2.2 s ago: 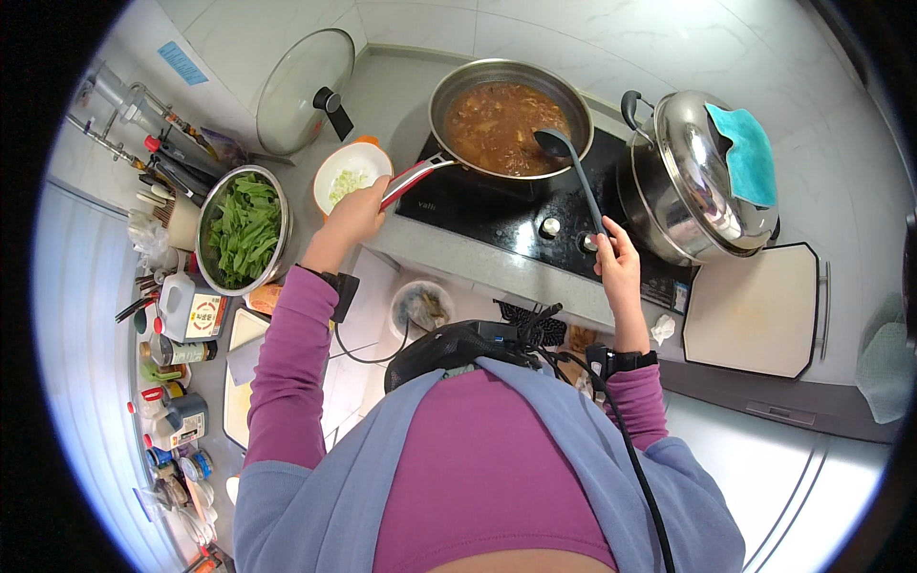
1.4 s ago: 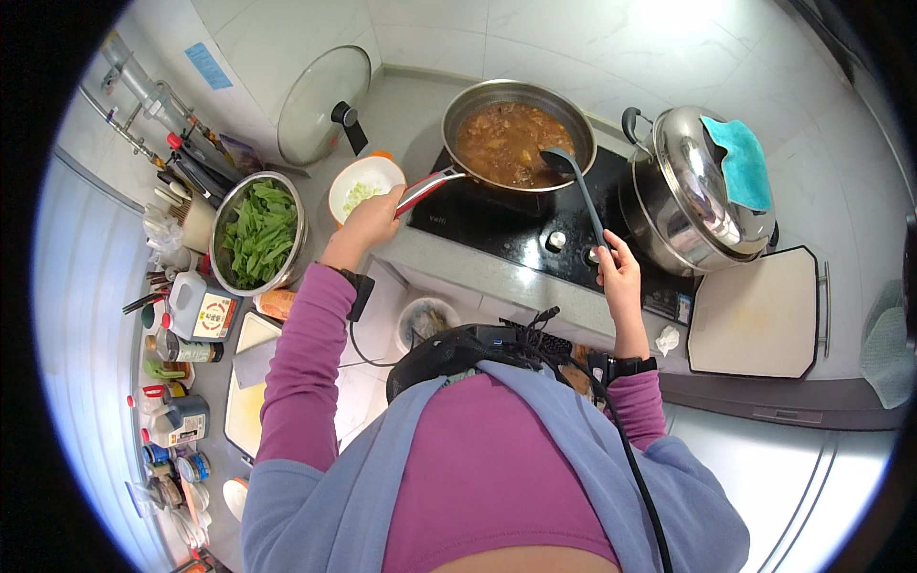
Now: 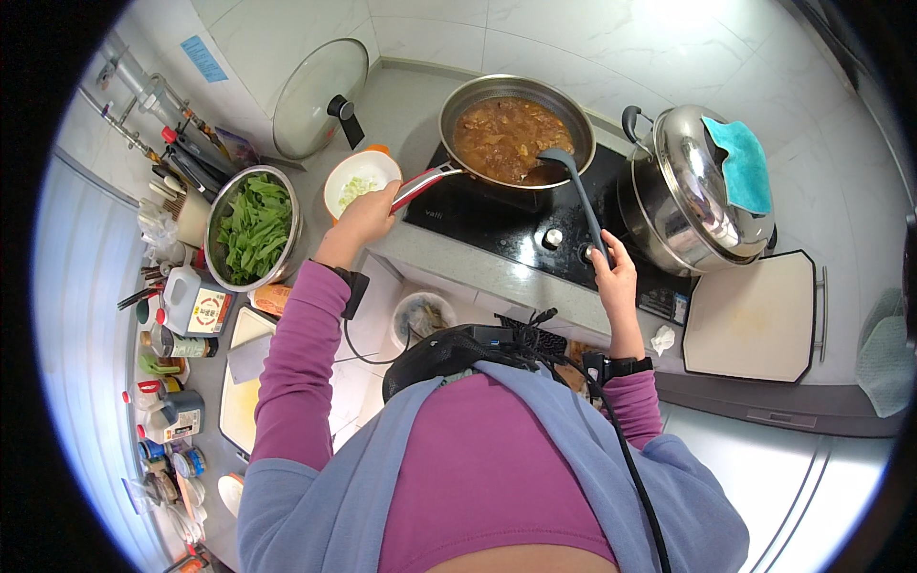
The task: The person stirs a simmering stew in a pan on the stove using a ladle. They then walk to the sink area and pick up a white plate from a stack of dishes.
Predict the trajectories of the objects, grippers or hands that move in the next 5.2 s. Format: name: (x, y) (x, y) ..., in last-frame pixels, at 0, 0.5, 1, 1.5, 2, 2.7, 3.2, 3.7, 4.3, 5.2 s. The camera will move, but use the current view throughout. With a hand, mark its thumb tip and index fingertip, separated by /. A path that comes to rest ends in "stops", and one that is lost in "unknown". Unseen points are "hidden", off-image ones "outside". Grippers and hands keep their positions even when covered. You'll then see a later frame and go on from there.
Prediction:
dark gray ladle: (582, 192) (581, 156) (541, 100) (538, 146) (546, 164) (559, 163) (569, 151) (545, 170) (550, 151) (561, 172)
right hand: (592, 254)/(602, 235) (605, 203)/(611, 186) (563, 128)/(563, 114) (572, 151)/(566, 156) (591, 183)/(578, 181) (598, 199)/(595, 185) (602, 199)/(605, 179) (584, 211)/(584, 189) (578, 194)/(578, 173) (601, 193)/(593, 196)

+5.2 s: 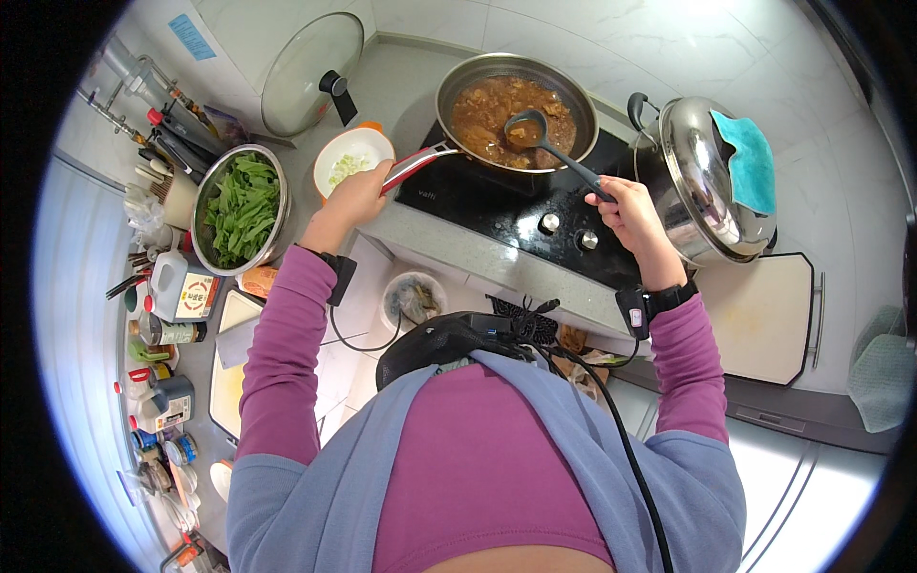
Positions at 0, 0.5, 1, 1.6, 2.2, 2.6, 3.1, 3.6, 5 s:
dark gray ladle: (562, 156) (553, 159) (544, 144) (514, 152) (553, 137) (545, 166) (555, 162) (556, 155) (540, 189)
right hand: (603, 180)/(594, 183) (603, 186)/(593, 187) (575, 183)/(577, 168) (542, 186)/(544, 171) (576, 185)/(580, 164) (587, 178)/(581, 183) (600, 185)/(588, 183) (598, 190)/(590, 179) (574, 261)/(579, 229)

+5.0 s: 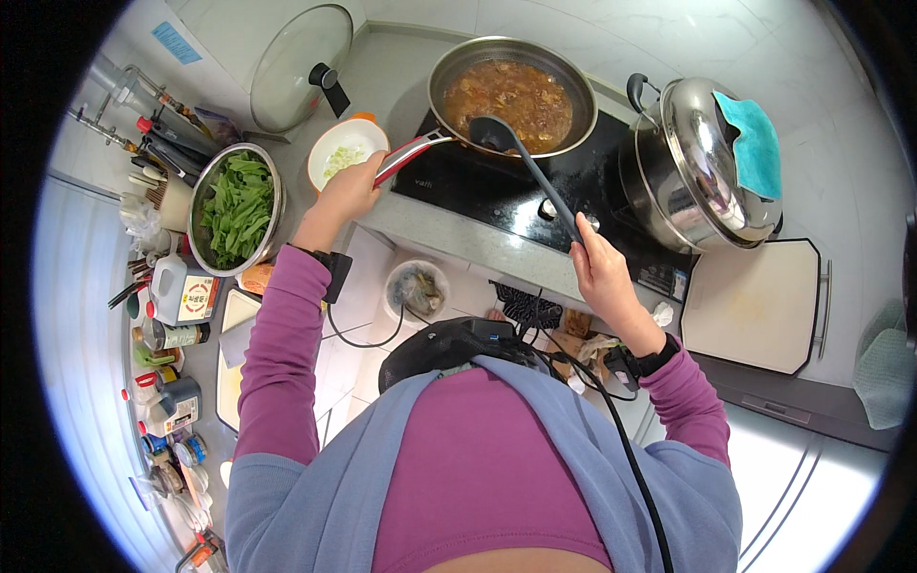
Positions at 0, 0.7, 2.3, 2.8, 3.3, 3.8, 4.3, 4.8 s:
dark gray ladle: (537, 175) (541, 168) (495, 246) (430, 291) (441, 284) (473, 284) (567, 140) (522, 112)
left hand: (375, 188)/(384, 156) (372, 193)/(376, 137) (375, 431)/(370, 416) (371, 483)/(365, 470) (359, 471)/(352, 457) (360, 418)/(355, 401) (363, 345)/(359, 323) (363, 290)/(361, 258)
right hand: (575, 248)/(579, 215) (584, 240)/(587, 206) (572, 262)/(557, 247) (475, 320)/(462, 298) (483, 315)/(479, 292) (560, 297)/(539, 297) (612, 182)/(610, 156) (562, 148)/(552, 125)

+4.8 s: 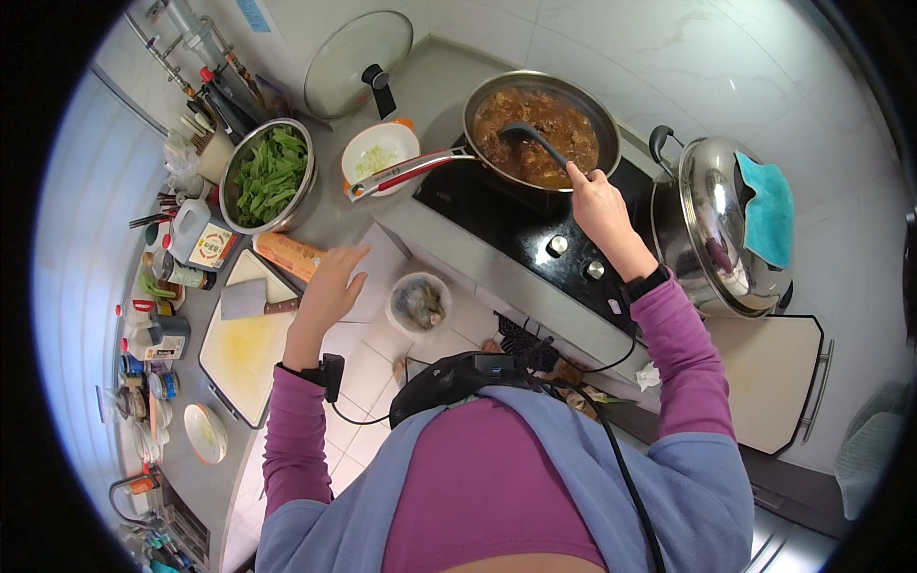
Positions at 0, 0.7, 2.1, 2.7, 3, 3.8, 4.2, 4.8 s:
dark gray ladle: (546, 146) (569, 144) (572, 99) (557, 130) (561, 148) (543, 180) (546, 175) (553, 177)
left hand: (361, 277)/(367, 247) (380, 203)/(386, 165) (387, 202)/(399, 164) stops
right hand: (578, 187)/(573, 163) (590, 195)/(588, 169) (585, 144)/(591, 121) (582, 143)/(577, 150) (603, 169)/(598, 176) (575, 220)/(577, 208) stops

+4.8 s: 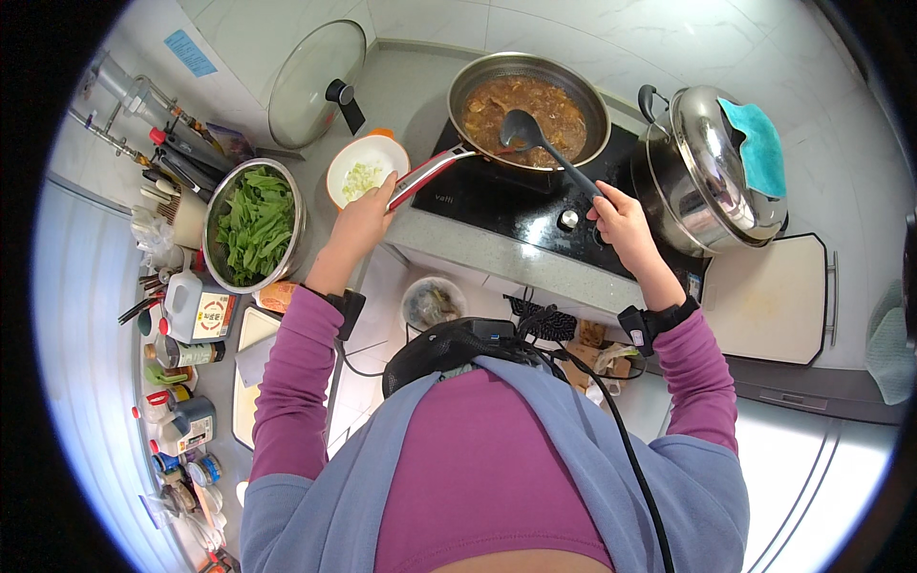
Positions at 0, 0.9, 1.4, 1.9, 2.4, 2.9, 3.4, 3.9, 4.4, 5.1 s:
dark gray ladle: (557, 156) (569, 146) (561, 158) (562, 168) (562, 166) (568, 156) (566, 162) (565, 165) (566, 171) (573, 171)
left hand: (390, 213)/(393, 172) (387, 217)/(391, 174) (387, 217)/(390, 173) (387, 217)/(390, 173) (385, 217)/(386, 173) (384, 226)/(379, 174) (344, 244)/(332, 200) (320, 304)/(302, 270) (333, 335)/(312, 304) (359, 372)/(337, 346)
right hand: (593, 199)/(592, 181) (605, 210)/(604, 182) (600, 208)/(599, 182) (607, 206)/(600, 193) (603, 208)/(601, 190) (612, 207)/(611, 184) (614, 208)/(610, 186) (616, 211)/(609, 191) (616, 236)/(613, 205) (628, 187)/(611, 184)

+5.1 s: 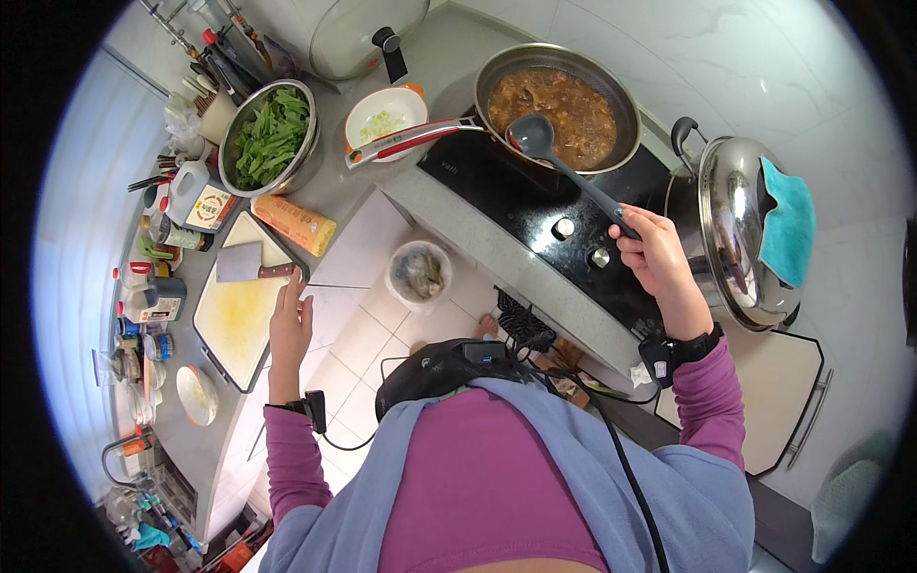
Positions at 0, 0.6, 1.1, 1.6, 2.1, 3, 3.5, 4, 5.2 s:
dark gray ladle: (575, 176) (572, 176) (528, 211) (425, 277) (430, 278) (601, 173) (568, 156) (565, 108) (594, 129)
left hand: (309, 300)/(297, 269) (293, 308)/(282, 279) (291, 334)/(279, 307) (273, 385)/(260, 363) (266, 397)/(253, 376) (307, 310)/(298, 282) (367, 198)/(368, 160) (401, 162)/(402, 125) (402, 159)/(407, 127)
right hand: (626, 212)/(612, 203) (628, 211)/(618, 214) (606, 268)/(593, 248) (454, 313)/(454, 291) (447, 310)/(453, 294) (650, 238)/(645, 212) (604, 209)/(596, 179) (600, 165)/(589, 131) (609, 197)/(616, 167)

